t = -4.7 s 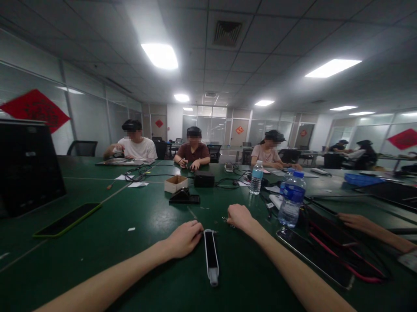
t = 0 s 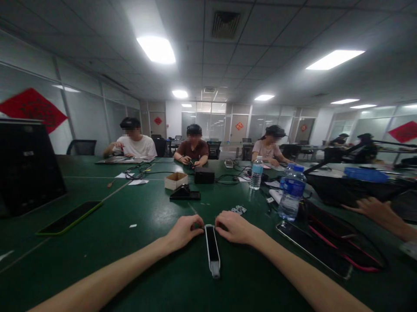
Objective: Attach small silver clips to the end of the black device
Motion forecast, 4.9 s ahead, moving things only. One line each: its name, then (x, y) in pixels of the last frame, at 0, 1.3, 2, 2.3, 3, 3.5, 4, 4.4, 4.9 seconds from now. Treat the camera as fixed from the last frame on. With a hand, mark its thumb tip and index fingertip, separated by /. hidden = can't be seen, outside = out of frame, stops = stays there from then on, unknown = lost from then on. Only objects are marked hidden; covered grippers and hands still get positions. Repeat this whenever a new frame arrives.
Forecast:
left hand: (202, 232)/(203, 228) (201, 232)/(203, 230) (200, 230)/(202, 230) (201, 231)/(203, 231) (201, 231)/(202, 231) (198, 233)/(201, 227) (195, 223)/(196, 220) (195, 224)/(197, 222) (200, 230)/(202, 229)
right hand: (218, 229)/(218, 230) (217, 232)/(216, 230) (226, 222)/(226, 219) (242, 208)/(241, 209) (222, 214)/(222, 209) (217, 215)/(220, 214) (201, 220)/(198, 219) (201, 220)/(199, 220) (222, 230)/(219, 230)

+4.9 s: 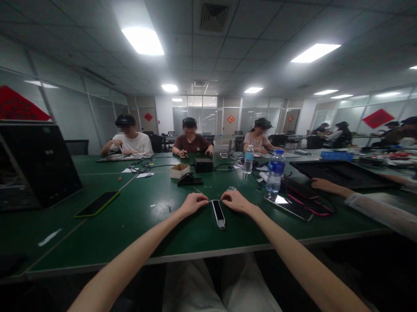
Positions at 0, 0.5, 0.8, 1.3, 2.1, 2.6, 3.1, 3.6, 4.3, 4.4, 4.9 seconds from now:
small silver clip: hidden hidden hidden hidden hidden hidden hidden hidden (236, 190) (235, 189) (225, 197)
right hand: (224, 201)/(222, 202) (222, 203)/(221, 203) (221, 203)/(221, 203) (223, 205)/(222, 205) (233, 189)/(234, 189) (235, 185)/(236, 186) (237, 191)/(236, 191) (236, 194)/(237, 196) (239, 192)/(239, 194) (239, 192)/(239, 194) (226, 198)/(225, 200)

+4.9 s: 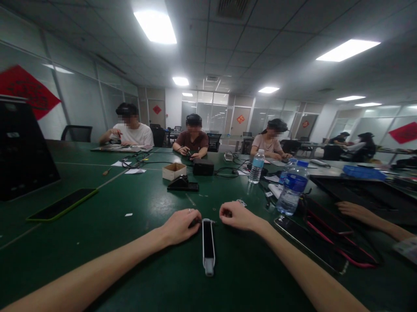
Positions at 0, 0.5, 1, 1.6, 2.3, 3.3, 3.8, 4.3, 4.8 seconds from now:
black device with silver frame: (208, 245) (208, 245) (208, 245) (207, 246) (207, 246) (206, 248) (203, 246) (194, 246) (195, 249)
small silver clip: (221, 217) (217, 223) (215, 221) (214, 221) (214, 222) (215, 224) (213, 222) (211, 225) (210, 228)
right hand: (223, 218)/(222, 220) (218, 224)/(218, 224) (218, 226)/(216, 223) (217, 226)/(215, 223) (216, 224)/(215, 225) (214, 224)/(215, 226) (216, 224)/(214, 222) (213, 227)/(212, 228) (213, 231)/(209, 232)

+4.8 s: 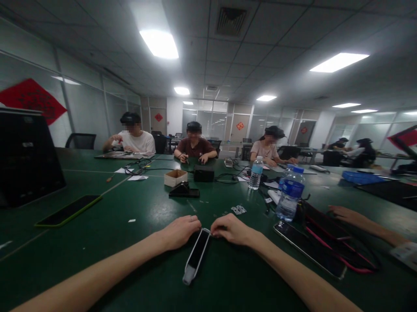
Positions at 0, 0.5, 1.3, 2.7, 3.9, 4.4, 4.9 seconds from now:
left hand: (198, 230)/(199, 234) (197, 230)/(198, 233) (203, 241)/(210, 232) stops

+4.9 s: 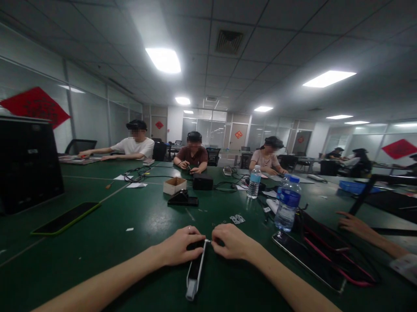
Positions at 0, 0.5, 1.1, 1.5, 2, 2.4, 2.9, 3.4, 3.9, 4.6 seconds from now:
black device with silver frame: (196, 268) (199, 267) (206, 264) stops
left hand: (203, 251)/(209, 241) (204, 251)/(206, 240) (195, 242)/(206, 238) (196, 240)/(205, 238) (196, 240)/(205, 238) (195, 241)/(205, 239) (195, 241)/(205, 239) (194, 242)/(201, 236) stops
right hand: (214, 244)/(215, 247) (212, 249)/(212, 244) (213, 244)/(212, 243) (212, 244)/(211, 242) (214, 243)/(213, 241) (214, 244)/(212, 241) (213, 244)/(212, 242) (215, 244)/(215, 242) (217, 239)/(217, 239) (231, 221)/(224, 221)

